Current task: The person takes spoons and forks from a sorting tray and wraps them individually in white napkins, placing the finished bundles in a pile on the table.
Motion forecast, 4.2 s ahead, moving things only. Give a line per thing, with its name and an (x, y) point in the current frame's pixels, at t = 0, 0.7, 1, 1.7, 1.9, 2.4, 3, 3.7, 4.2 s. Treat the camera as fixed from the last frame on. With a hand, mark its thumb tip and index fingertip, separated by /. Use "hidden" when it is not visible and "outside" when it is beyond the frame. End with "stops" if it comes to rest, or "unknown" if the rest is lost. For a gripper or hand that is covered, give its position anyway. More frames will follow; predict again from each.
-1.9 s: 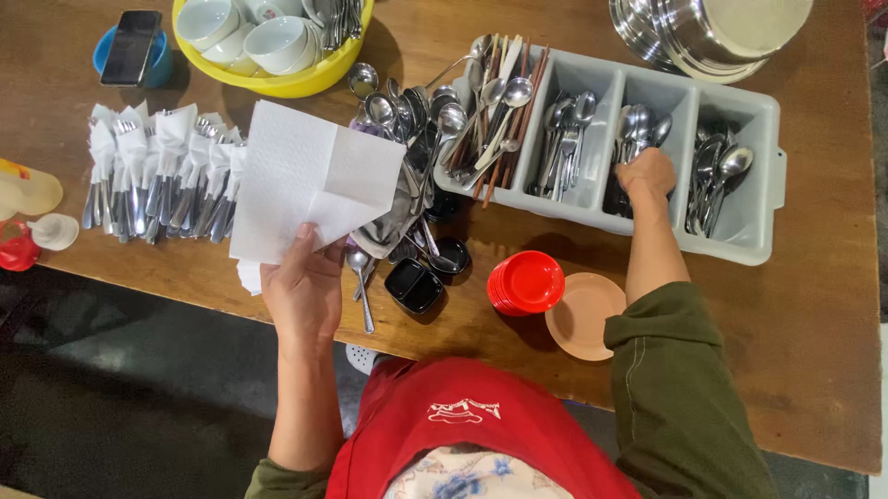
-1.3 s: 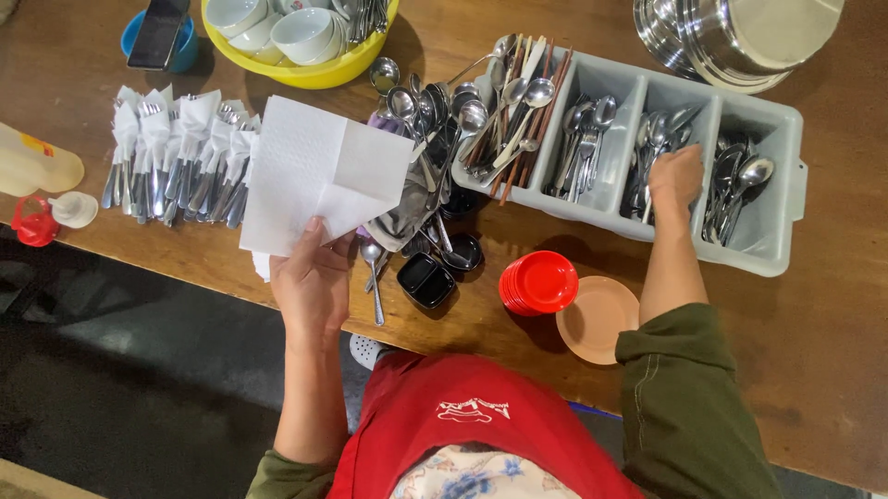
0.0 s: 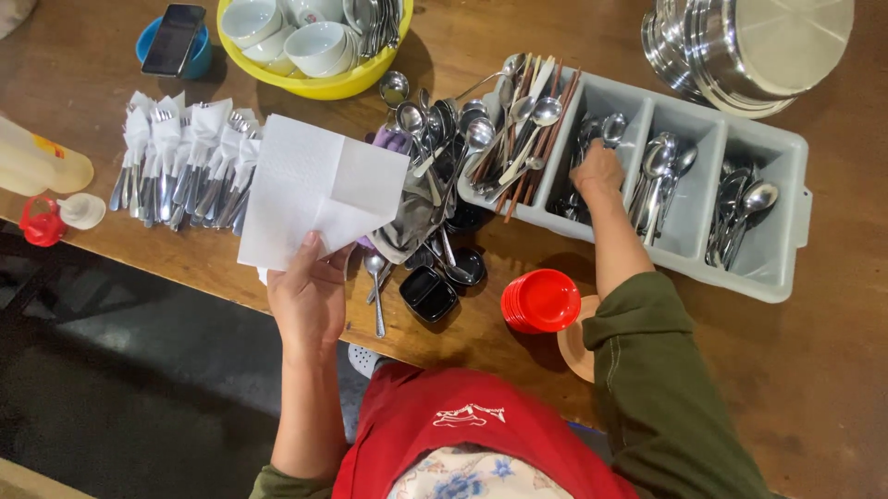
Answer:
white paper napkin: (316, 191) (308, 193) (312, 193) (339, 180) (344, 176) (312, 179) (275, 179) (161, 191) (159, 189)
steel fork: hidden hidden hidden (706, 137) (679, 154) (681, 135) (312, 194) (295, 220) hidden
steel tablespoon: hidden hidden hidden hidden hidden (671, 153) (316, 194) (181, 228) (171, 228)
left hand: (311, 236)/(301, 208) (304, 238)/(295, 213) (306, 238)/(299, 213) (331, 222)/(322, 195) (335, 222)/(325, 193) (311, 225)/(296, 194) (283, 230)/(276, 204) (160, 225)/(141, 213) (149, 227)/(137, 207)
right hand: (578, 172)/(593, 148) (576, 165)/(584, 158) (579, 162)/(578, 161) (688, 160)/(688, 161) (662, 181)/(667, 185) (671, 149)/(676, 152) (343, 225)/(359, 220) (322, 237)/(334, 237) (294, 267)/(302, 238)

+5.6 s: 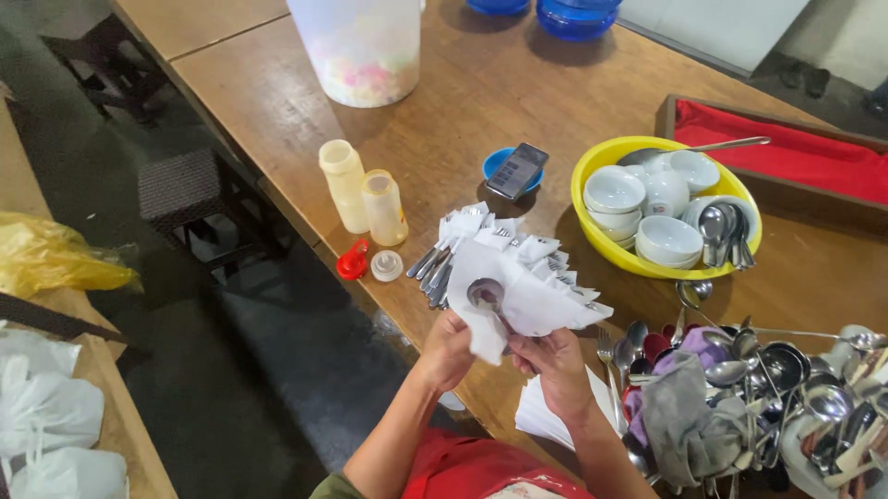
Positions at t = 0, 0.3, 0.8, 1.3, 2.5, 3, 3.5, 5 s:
white paper napkin: (506, 294) (487, 310) (498, 308) (459, 299) (586, 265) (593, 261) (575, 245) (535, 234)
steel fork: (612, 377) (612, 377) (612, 377) hidden (579, 283) (572, 279) (571, 276) (536, 278)
steel tablespoon: (502, 316) (487, 324) (494, 328) (463, 329) (570, 281) (576, 283) (565, 280) (532, 281)
left hand: (486, 328)/(498, 321) (483, 314)/(486, 303) (479, 308)/(492, 315) (453, 310)/(462, 307) (554, 259)/(566, 268) (575, 273)/(578, 279) (557, 258)/(565, 242) (541, 275)/(551, 278)
right hand: (515, 342)/(513, 329) (503, 354)/(498, 342) (511, 342)/(507, 341) (554, 336)/(563, 324) (591, 310)/(595, 296) (588, 316)/(589, 292) (587, 313)/(588, 299) (549, 307)/(541, 304)

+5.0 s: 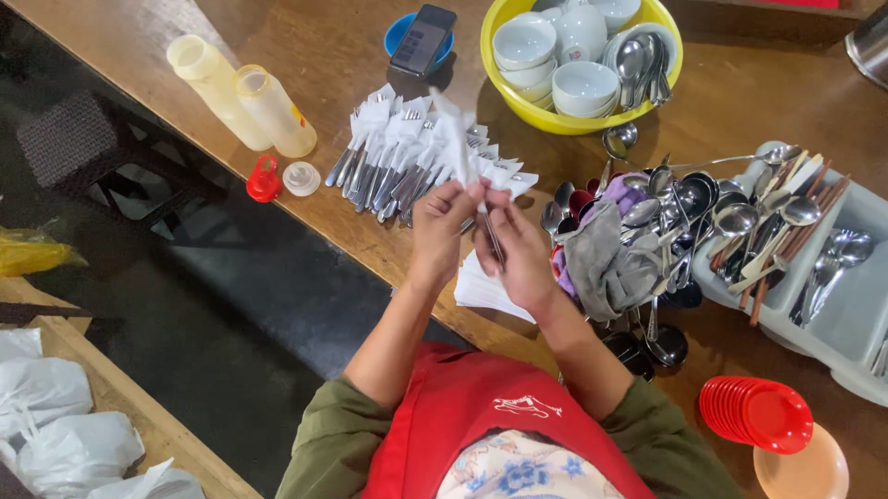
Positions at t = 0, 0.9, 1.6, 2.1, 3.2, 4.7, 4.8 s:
white paper napkin: (455, 141) (450, 148) (450, 156) (475, 136) (461, 120) hidden hidden
steel fork: (472, 190) (467, 189) (465, 200) (455, 161) hidden hidden hidden
steel tablespoon: (469, 194) (466, 193) (464, 203) (454, 163) hidden hidden hidden
white paper napkin: hidden hidden hidden (515, 237) (535, 192) (512, 154) (498, 145)
left hand: (476, 186)/(490, 185) (477, 188)/(490, 198) (475, 198)/(485, 209) (475, 164)/(467, 177) (527, 184)/(515, 172) (477, 163)/(475, 169) (473, 161)/(469, 168)
right hand: (492, 218)/(484, 217) (488, 225)/(478, 224) (485, 235)/(469, 242) (531, 216)/(534, 201) (563, 171)/(556, 165) (595, 146)/(590, 128) (554, 170)/(570, 134)

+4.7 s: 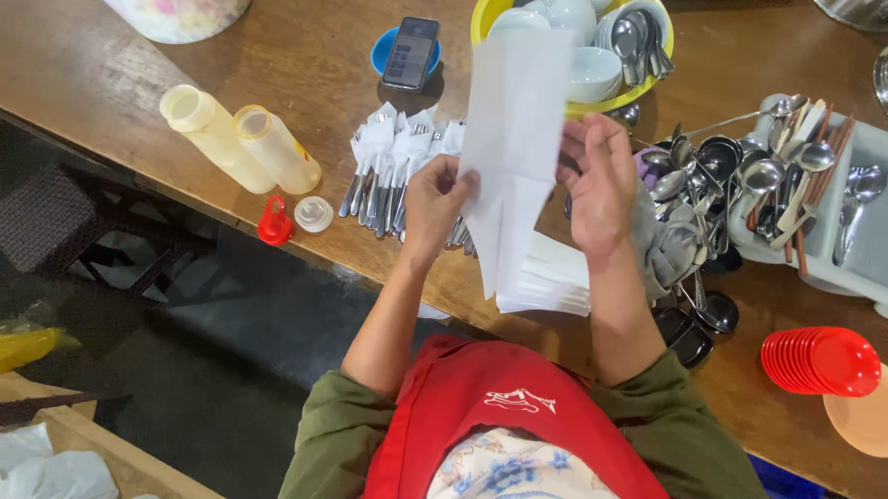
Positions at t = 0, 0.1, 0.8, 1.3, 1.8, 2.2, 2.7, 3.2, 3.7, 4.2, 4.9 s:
white paper napkin: (511, 159) (494, 152) (505, 117) (509, 168) (512, 200) (503, 221) (500, 173) (499, 182) (489, 191) (500, 194) (486, 152)
left hand: (475, 173)/(474, 180) (471, 172)/(468, 179) (480, 176)/(476, 168) (455, 173)/(457, 170) (435, 187)/(462, 175) (437, 179)/(456, 172) (477, 178)/(480, 186) (463, 211)/(469, 179) (450, 219)/(458, 189) (436, 169)/(455, 183) (449, 167)/(460, 164)
right hand: (593, 139)/(584, 122) (558, 169)/(565, 131) (499, 199)/(521, 148) (556, 172)/(559, 161) (608, 154)/(552, 141) (557, 173)/(554, 167) (515, 222)/(508, 219) (544, 180)/(555, 120) (535, 187)/(538, 158) (542, 184)/(549, 175) (504, 254)/(494, 198)

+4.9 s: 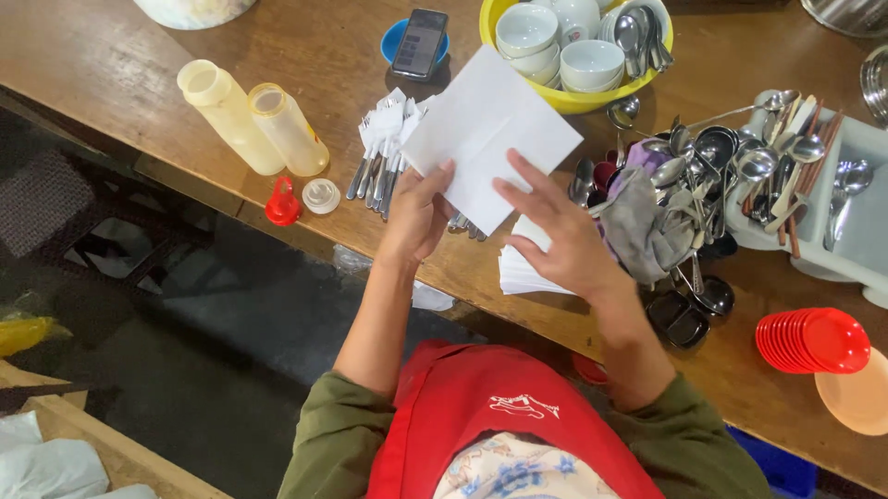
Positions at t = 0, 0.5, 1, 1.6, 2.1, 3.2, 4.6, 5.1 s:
white paper napkin: (490, 139) (503, 134) (536, 120) (625, 127) (660, 172) (658, 148) (590, 161) (561, 170)
left hand: (452, 154)/(463, 152) (473, 188)/(474, 163) (507, 175)/(513, 144) (596, 181)/(594, 155) (637, 199)/(633, 178) (667, 171)/(646, 154) (607, 182)/(579, 168) (581, 189)/(554, 177)
right hand: (507, 240)/(500, 183) (522, 200)/(514, 187) (558, 160)/(562, 150) (651, 166)/(658, 137) (691, 193)/(693, 164) outside (833, 184)/(858, 191) outside

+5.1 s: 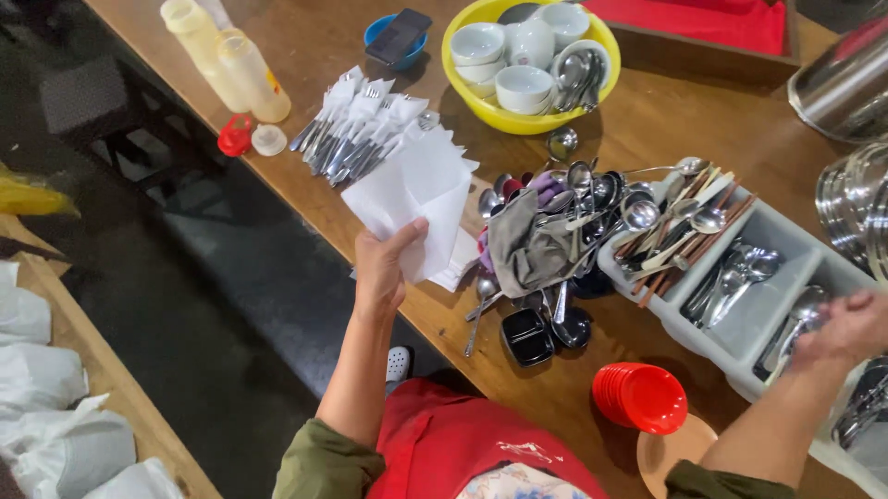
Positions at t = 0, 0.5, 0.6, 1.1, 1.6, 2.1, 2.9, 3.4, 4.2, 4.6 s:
white paper napkin: (413, 201) (392, 169) (375, 170) (345, 197) (347, 193) (361, 205) (405, 184) (397, 174) (411, 177) (408, 180)
steel tablespoon: (819, 322) (395, 198) (376, 194) (349, 201) (341, 213) (358, 225) (400, 210) (403, 202) (417, 206) (414, 208)
left hand: (421, 223)/(413, 206) (387, 201)/(386, 188) (372, 202)/(369, 187) (334, 213)/(336, 196) (331, 219)/(337, 199) (348, 203)/(358, 206) (387, 186)/(399, 192) (385, 173)/(398, 161) (401, 179)/(409, 168) (395, 182)/(404, 173)
right hand: outside/(874, 298) (428, 229)/(443, 174) (407, 219)/(415, 175) (383, 228)/(379, 210) (369, 237)/(365, 225) (375, 248)/(377, 238) (624, 236)/(623, 224) (686, 247)/(683, 252) (681, 253)/(693, 251) (679, 249)/(683, 248)

